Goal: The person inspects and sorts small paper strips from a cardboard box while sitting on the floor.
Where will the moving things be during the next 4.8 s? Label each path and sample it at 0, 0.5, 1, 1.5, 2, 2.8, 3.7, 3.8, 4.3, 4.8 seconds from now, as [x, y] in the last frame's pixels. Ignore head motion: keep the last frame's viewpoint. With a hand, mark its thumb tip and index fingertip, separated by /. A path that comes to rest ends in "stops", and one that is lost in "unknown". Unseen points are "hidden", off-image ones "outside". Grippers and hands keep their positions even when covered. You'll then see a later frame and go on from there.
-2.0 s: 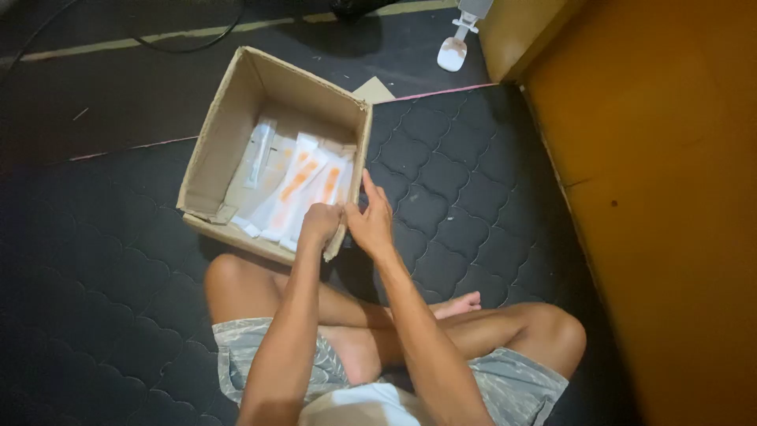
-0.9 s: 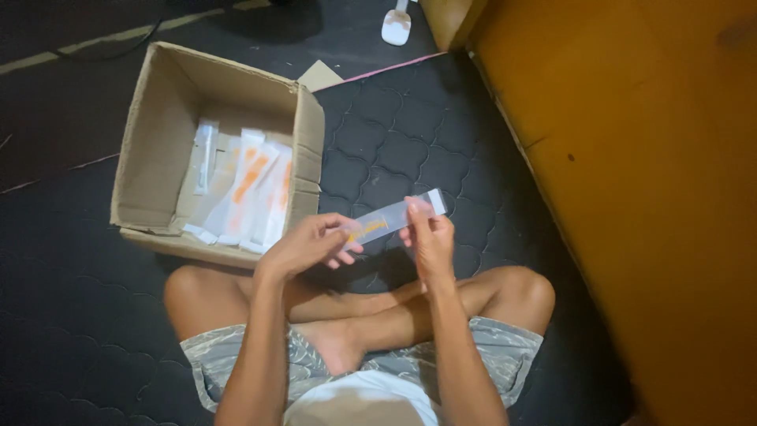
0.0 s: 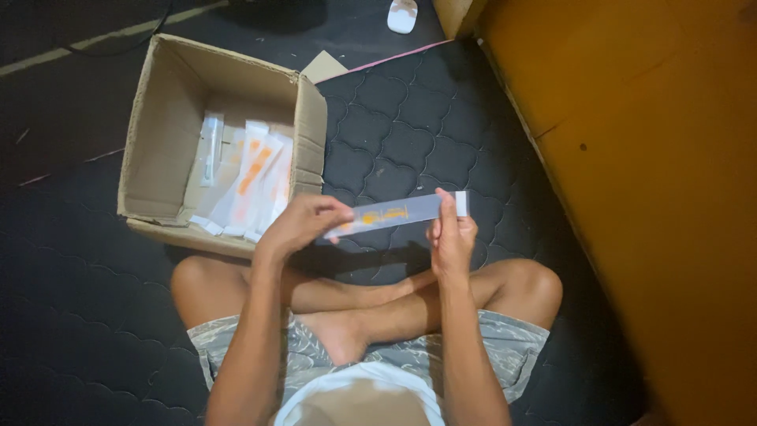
translucent strip with orange print: [395, 214] [397, 202] [391, 212] [382, 209] [398, 204] [392, 204] [384, 205] [386, 204] [375, 205] [380, 199]
left hand: [355, 218]/[355, 216] [342, 195]/[348, 197] [342, 201]/[346, 204] [396, 215]/[396, 199] [339, 198]/[350, 191] [335, 200]/[347, 193] [363, 195]/[375, 215] [370, 195]/[372, 226] [364, 200]/[374, 197] [361, 194]/[370, 186]
right hand: [444, 198]/[437, 191] [438, 195]/[426, 191] [416, 202]/[410, 196] [423, 204]/[415, 198] [438, 199]/[430, 192] [429, 197]/[421, 192] [402, 206]/[396, 201] [403, 207]/[397, 203] [405, 206]/[398, 205] [409, 199]/[403, 196]

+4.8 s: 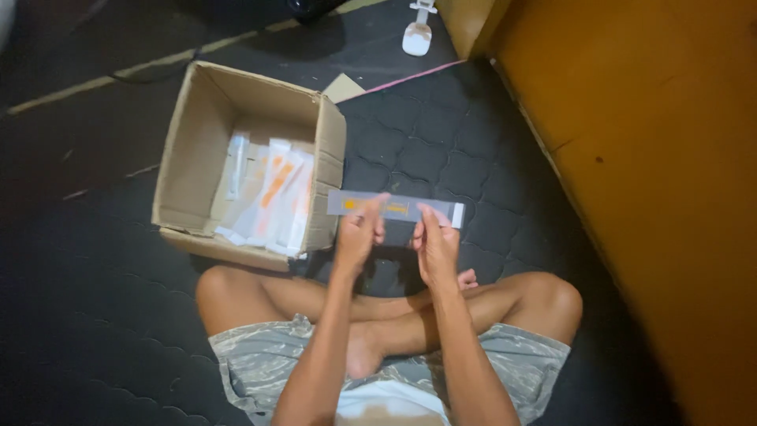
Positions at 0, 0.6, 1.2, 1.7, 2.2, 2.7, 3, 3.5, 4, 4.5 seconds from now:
translucent strip with orange print: [396, 208] [408, 214] [404, 212] [404, 215] [413, 209] [410, 214] [424, 214] [421, 218] [433, 208] [412, 217]
left hand: [378, 203]/[387, 196] [364, 211]/[371, 202] [360, 213]/[365, 204] [357, 213]/[363, 210] [359, 209]/[370, 208] [370, 222]/[374, 206] [416, 215]/[413, 193] [380, 224]/[384, 222] [374, 216]/[379, 213] [375, 236]/[376, 222]
right hand: [424, 208]/[418, 205] [441, 214]/[433, 209] [435, 209]/[432, 203] [440, 213]/[434, 211] [457, 200]/[445, 209] [448, 198]/[446, 191] [422, 209]/[420, 211] [468, 198]/[460, 195] [382, 222]/[379, 212] [427, 207]/[428, 217]

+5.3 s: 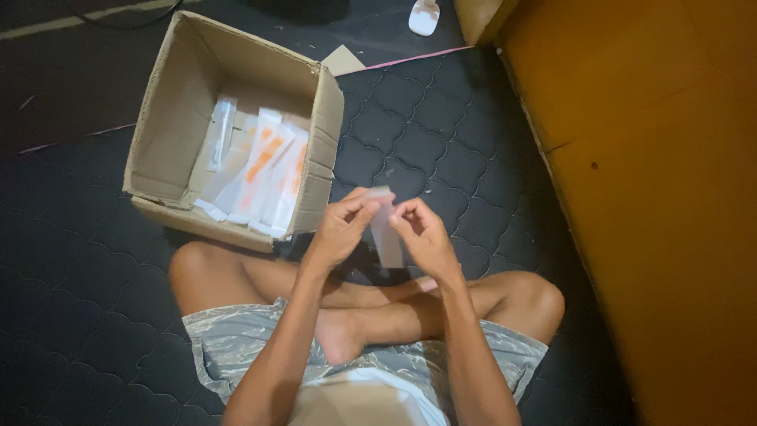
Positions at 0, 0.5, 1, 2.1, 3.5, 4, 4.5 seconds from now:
translucent strip with orange print: [386, 227] [383, 216] [380, 206] [416, 219] [411, 199] [400, 216] [411, 195]
left hand: [381, 203]/[391, 203] [340, 188]/[353, 184] [386, 218]/[382, 191] [374, 214]/[367, 179] [389, 224]/[388, 219] [352, 189]/[354, 184] [362, 196]/[368, 194]
right hand: [391, 219]/[391, 218] [417, 231]/[414, 229] [425, 216]/[423, 217] [452, 215]/[469, 193] [405, 203]/[396, 203] [431, 240]/[429, 229] [448, 200]/[456, 197]

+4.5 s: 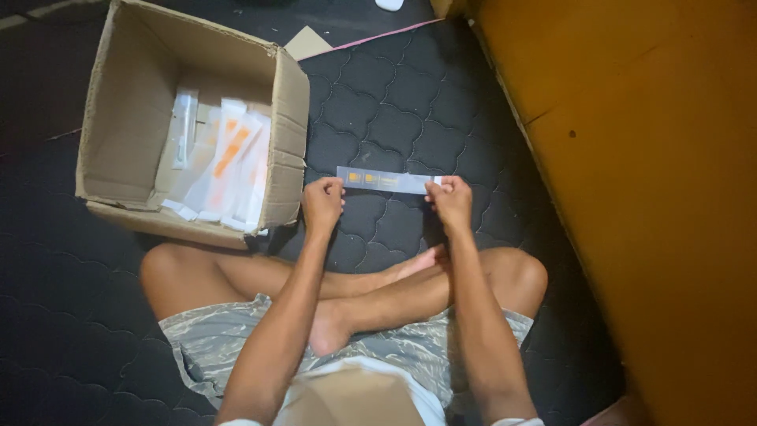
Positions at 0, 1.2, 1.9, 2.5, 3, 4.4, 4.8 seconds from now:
open cardboard box: [195, 124] [202, 127] [219, 131] [195, 125] stops
translucent strip with orange print: hidden hidden hidden [292, 163] [384, 206] [366, 203] [391, 208]
left hand: [338, 185]/[345, 183] [264, 169]/[269, 160] [290, 199]/[282, 196] [276, 177]/[280, 164] [368, 230]/[369, 217] [328, 201]/[327, 195] [353, 203]/[352, 196]
right hand: [427, 183]/[435, 180] [294, 196]/[312, 156] [300, 200]/[316, 160] [319, 176]/[322, 158] [393, 183]/[408, 157] [429, 191]/[425, 182] [382, 209]/[391, 188]

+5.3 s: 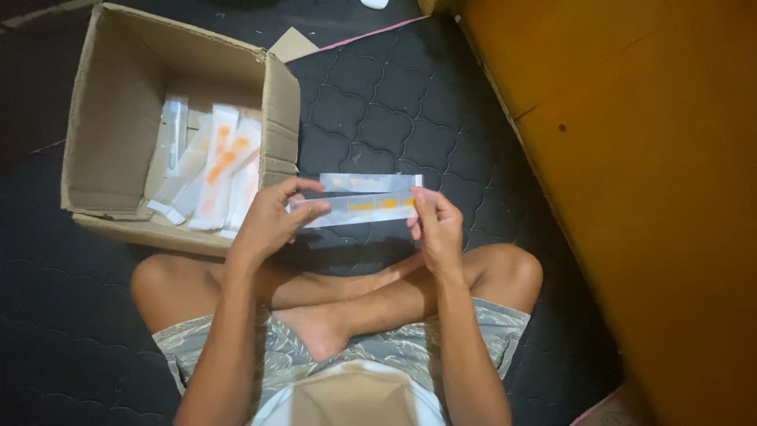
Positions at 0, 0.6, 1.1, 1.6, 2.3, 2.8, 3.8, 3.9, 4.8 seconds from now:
translucent strip with orange print: [358, 208] [356, 206] [359, 203] [362, 220] [355, 207] [341, 199] [391, 210] [385, 210] [361, 204]
left hand: [326, 210]/[323, 190] [374, 200]/[381, 199] [305, 193]/[316, 182] [327, 205]/[339, 203] [298, 197]/[311, 188] [368, 213]/[362, 199] [349, 201]/[360, 198] [341, 200]/[351, 195] [301, 194]/[327, 186]
right hand: [417, 194]/[412, 187] [405, 201]/[400, 192] [428, 198]/[416, 193] [344, 208]/[338, 206] [406, 209]/[403, 208] [403, 197]/[400, 190] [361, 207]/[353, 212] [367, 205]/[358, 208] [439, 193]/[407, 194]

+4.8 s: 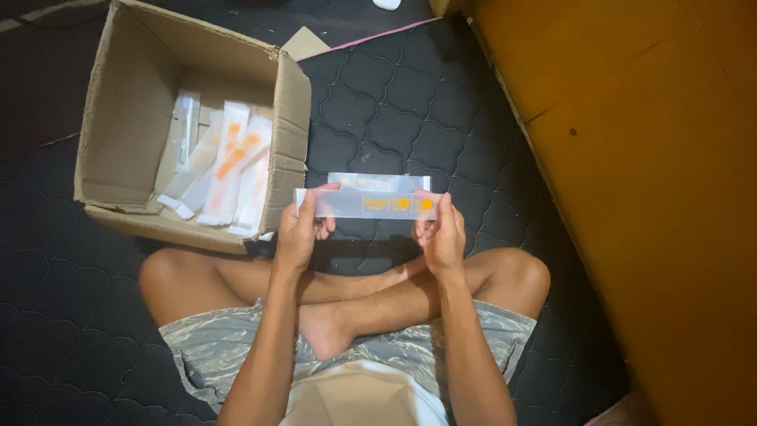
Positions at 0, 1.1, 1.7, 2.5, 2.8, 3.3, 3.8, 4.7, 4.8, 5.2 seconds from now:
translucent strip with orange print: [369, 204] [367, 215] [377, 220] [371, 215] [395, 209] [374, 216] [360, 207] [385, 198] [385, 194] [386, 186]
left hand: [310, 191]/[336, 185] [371, 206]/[368, 178] [373, 219]/[374, 212] [326, 214]/[328, 212] [346, 207]/[350, 207] [327, 212]/[330, 212] [381, 204]/[384, 192] [326, 190]/[341, 187] [327, 187]/[343, 183] [344, 181]/[332, 170]
right hand: [448, 194]/[416, 194] [385, 206]/[378, 201] [372, 218]/[379, 192] [421, 203]/[420, 195] [359, 221]/[364, 197] [412, 203]/[405, 201] [418, 204]/[411, 197] [441, 194]/[444, 187] [449, 192]/[446, 186] [450, 187]/[451, 181]

